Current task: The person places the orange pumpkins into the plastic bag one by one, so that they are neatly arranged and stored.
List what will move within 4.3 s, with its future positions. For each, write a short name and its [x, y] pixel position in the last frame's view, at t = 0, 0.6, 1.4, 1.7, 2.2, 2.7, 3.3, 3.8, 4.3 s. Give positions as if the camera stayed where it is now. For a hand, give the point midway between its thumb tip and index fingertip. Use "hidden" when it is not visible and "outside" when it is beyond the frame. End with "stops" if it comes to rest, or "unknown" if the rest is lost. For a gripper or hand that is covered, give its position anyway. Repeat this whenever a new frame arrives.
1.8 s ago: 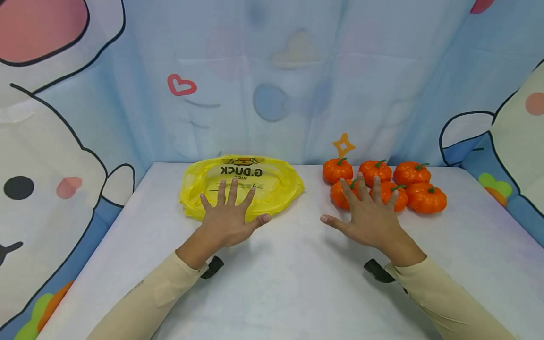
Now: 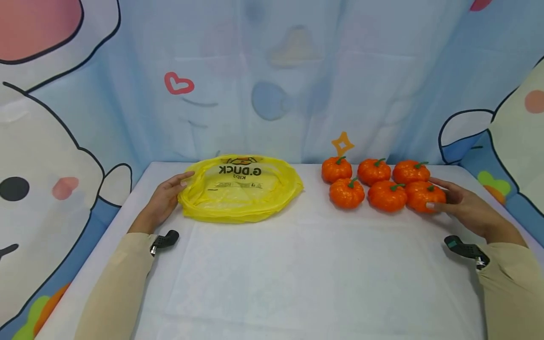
small orange pumpkin: [425, 197] [426, 198] [433, 185] [436, 180] [416, 170] [361, 171] [312, 180] [263, 170] [231, 170]

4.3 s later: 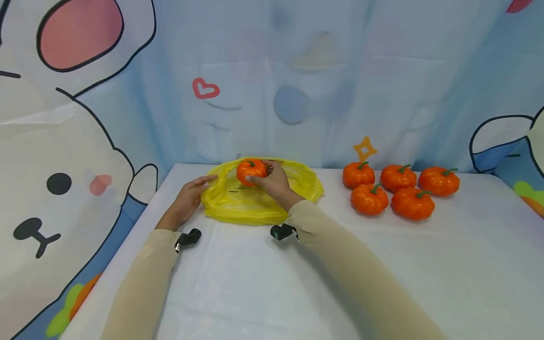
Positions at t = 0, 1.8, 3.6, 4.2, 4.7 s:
small orange pumpkin: [439, 181] [439, 181] hidden [345, 149] [286, 167]

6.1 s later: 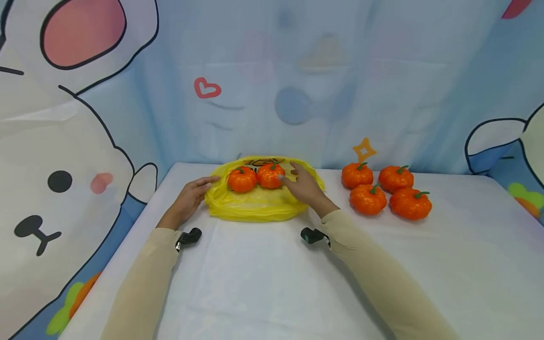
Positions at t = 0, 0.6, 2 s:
right hand: [301, 169] [404, 169] [429, 195]

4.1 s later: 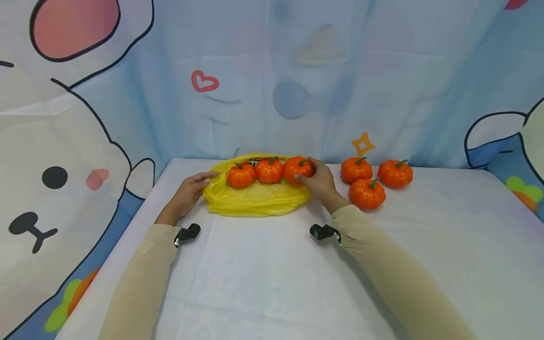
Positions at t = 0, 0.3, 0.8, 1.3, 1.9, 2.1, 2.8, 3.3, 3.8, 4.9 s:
small orange pumpkin: [367, 194] [367, 194] [367, 194] [367, 194] [367, 194] [367, 194] [368, 194] [368, 193] [368, 194] [352, 193]
right hand: [318, 166] [318, 168] [321, 163] [367, 158] [398, 172] [394, 181] [385, 188] [385, 190] [385, 191] [370, 189]

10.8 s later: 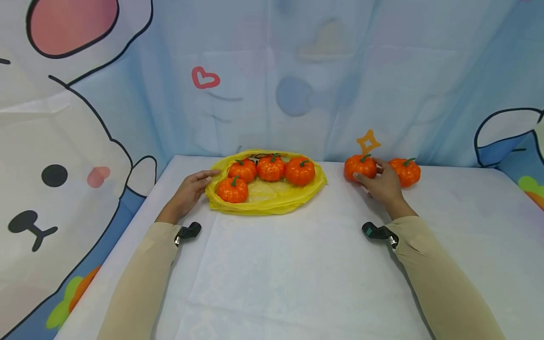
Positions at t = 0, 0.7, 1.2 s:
small orange pumpkin: [360, 168] [349, 156] [315, 151]
right hand: [377, 165] [365, 154] [339, 149]

